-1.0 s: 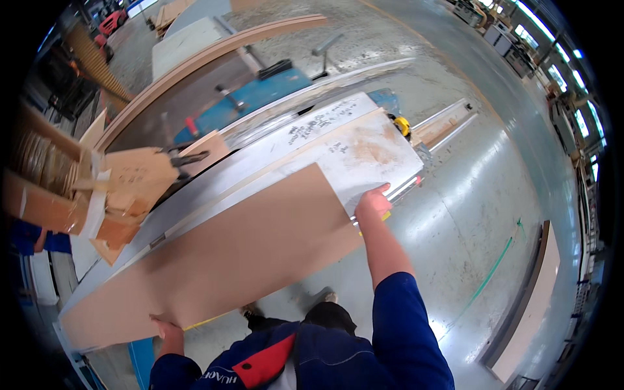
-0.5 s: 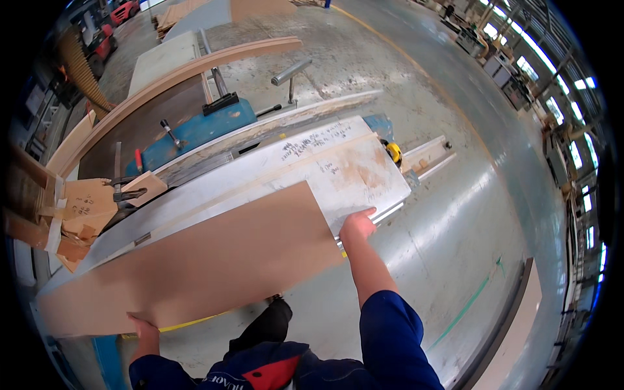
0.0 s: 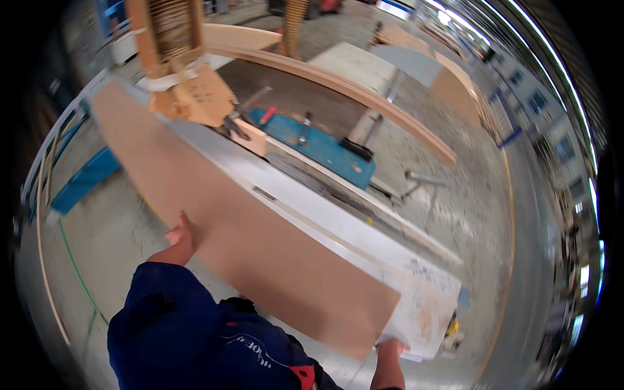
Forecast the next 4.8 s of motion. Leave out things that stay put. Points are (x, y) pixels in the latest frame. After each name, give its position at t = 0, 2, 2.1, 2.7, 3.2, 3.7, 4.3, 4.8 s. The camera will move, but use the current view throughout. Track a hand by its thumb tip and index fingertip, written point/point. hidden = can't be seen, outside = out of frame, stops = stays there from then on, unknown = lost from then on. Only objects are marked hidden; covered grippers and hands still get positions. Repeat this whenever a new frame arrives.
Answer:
long brown fibreboard panel: (234, 234) (325, 262) (327, 267) (338, 273) (337, 281) (326, 257) (331, 252) (328, 250)
silver sliding saw table: (273, 195) (334, 217) (341, 220) (271, 280) stops
left hand: (181, 214)/(177, 235) (225, 328)/(228, 331) (222, 330)/(225, 333) (227, 279)/(225, 277) (241, 233)/(223, 217) (236, 205)/(218, 187) (233, 201)/(216, 183) (235, 199)/(218, 181)
right hand: (375, 345)/(387, 347) (333, 320)/(352, 302) (332, 319)/(351, 301) (326, 314)/(344, 295) (346, 335)/(357, 316) (342, 320)/(352, 301) (346, 315)/(355, 294) (346, 314)/(354, 294)

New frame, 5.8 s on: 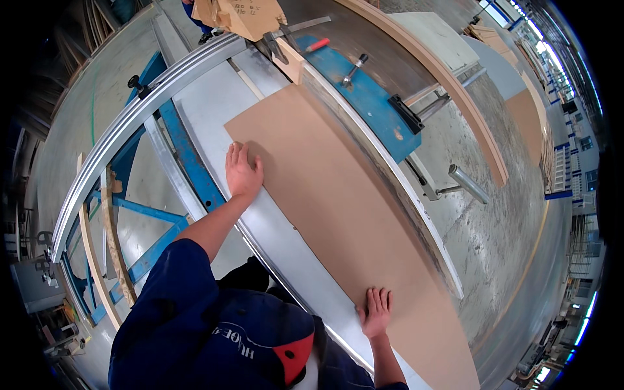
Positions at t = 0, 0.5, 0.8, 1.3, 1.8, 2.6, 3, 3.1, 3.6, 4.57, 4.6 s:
long brown fibreboard panel: (353, 224) (348, 212) (341, 197) (329, 177) (345, 194) (325, 177) (316, 168) (316, 168) (304, 159) (287, 146) (284, 145)
silver sliding saw table: (291, 255) (290, 252) (289, 240) (281, 225) (292, 247) (279, 234) (260, 218) (257, 215) (266, 223) (244, 197) (244, 198)
left hand: (256, 158)/(245, 145) (251, 150)/(240, 138) (246, 140)/(235, 130) (247, 129)/(235, 116) (296, 179)/(292, 159) (256, 140)/(255, 127) (325, 199)/(319, 177) (320, 194)/(314, 174) (283, 160)/(282, 146) (310, 183)/(305, 167) (307, 180)/(303, 165)
right hand: (357, 308)/(370, 291) (352, 299)/(366, 282) (348, 288)/(361, 270) (330, 254)/(341, 233) (331, 250)/(333, 238) (361, 272)/(370, 248) (328, 235)/(337, 216) (328, 237)/(335, 217) (399, 295)/(411, 269) (327, 233)/(336, 212) (333, 240)/(342, 219)

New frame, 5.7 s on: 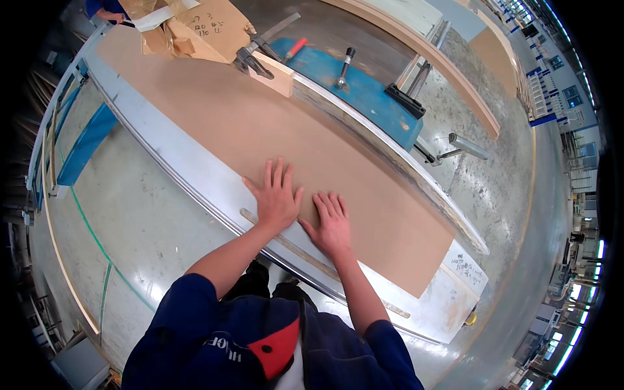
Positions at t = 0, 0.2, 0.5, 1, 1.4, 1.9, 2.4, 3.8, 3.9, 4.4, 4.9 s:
long brown fibreboard panel: (249, 122) (236, 117) (220, 110) (203, 100) (171, 89) (160, 81) (147, 64) (126, 74) (127, 67) (138, 79) (146, 79)
silver sliding saw table: (210, 175) (195, 167) (184, 162) (176, 153) (160, 133) (155, 121) (142, 103) (160, 40) (160, 40) (161, 45) (177, 54)
left hand: (292, 184)/(280, 162) (276, 172)/(269, 152) (246, 151)/(243, 134) (204, 119)/(203, 106) (185, 134)/(178, 125) (160, 111)/(159, 122) (147, 100)/(146, 108) (122, 101)/(124, 109) (118, 85)/(121, 92) (108, 67)/(114, 82) (109, 67)/(118, 77)
right hand: (303, 221)/(315, 197) (308, 230)/(315, 211) (364, 265)/(369, 247) (316, 231)/(318, 210) (272, 200)/(273, 179) (227, 164)/(229, 144) (194, 138)/(198, 123) (163, 169)/(173, 146) (177, 155)/(201, 157) (239, 193)/(228, 191) (240, 191)/(228, 196)

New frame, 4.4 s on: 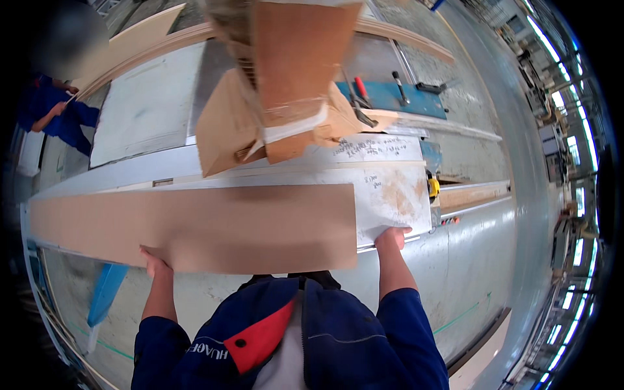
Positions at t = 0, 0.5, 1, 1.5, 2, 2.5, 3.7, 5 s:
long brown fibreboard panel: (185, 229) (196, 222) (203, 216) (199, 225) (228, 200) (276, 186) (295, 176) (359, 168)
silver sliding saw table: (200, 175) (236, 173) (243, 170) (214, 166) (231, 153) (271, 141) (300, 137) (367, 201)
left hand: (139, 244)/(154, 254) (141, 243)/(156, 244) (144, 241)/(155, 239) (155, 239)/(171, 246) (213, 217)/(218, 236) (298, 207)/(294, 220) (313, 267)/(316, 268) (283, 200)/(266, 199)
right hand: (413, 229)/(391, 238) (413, 227)/(392, 241) (410, 225)/(392, 237) (392, 227)/(396, 226) (407, 204)/(410, 204) (434, 196)/(436, 195) (380, 204)/(377, 181) (388, 205)/(389, 183)

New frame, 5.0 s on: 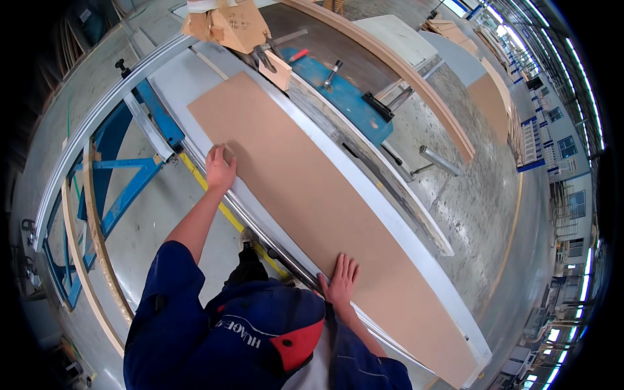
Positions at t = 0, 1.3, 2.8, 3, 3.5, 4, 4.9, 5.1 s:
long brown fibreboard panel: (322, 205) (349, 207) (346, 207) (344, 202) (341, 201) (327, 184) (355, 214) (343, 206)
silver sliding saw table: (336, 161) (336, 161) (336, 161) (336, 161) (293, 242) (287, 231) (322, 258) (315, 248)
left hand: (233, 160)/(223, 145) (262, 150)/(243, 136) (254, 160)/(245, 141) (252, 161)/(243, 141) (250, 159)/(242, 140) (239, 150)/(232, 135) (299, 192)/(297, 176) (291, 187)/(290, 172)
right hand: (319, 275)/(342, 255) (355, 281)/(367, 261) (358, 280)/(366, 261) (358, 282)/(364, 264) (358, 276)/(363, 259) (356, 266)/(362, 249) (331, 239)/(330, 233) (396, 280)/(398, 265)

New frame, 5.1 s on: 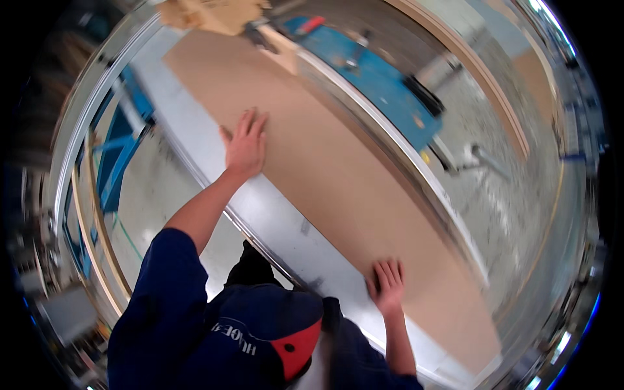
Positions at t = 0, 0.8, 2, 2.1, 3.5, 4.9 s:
long brown fibreboard panel: (322, 171) (300, 143) (274, 122) (269, 121) (278, 130) (199, 85)
silver sliding saw table: (271, 219) (251, 195) (228, 166) (224, 167) (229, 182) (174, 126)
left hand: (261, 135)/(263, 117) (288, 156)/(276, 136) (282, 146)/(272, 129) (303, 166)/(292, 147) (304, 175)/(298, 158) (179, 117)/(167, 114)
right hand: (368, 279)/(376, 264) (335, 234)/(341, 216) (336, 229)/(345, 209) (329, 223)/(338, 203) (322, 226)/(326, 211) (257, 168)/(256, 156)

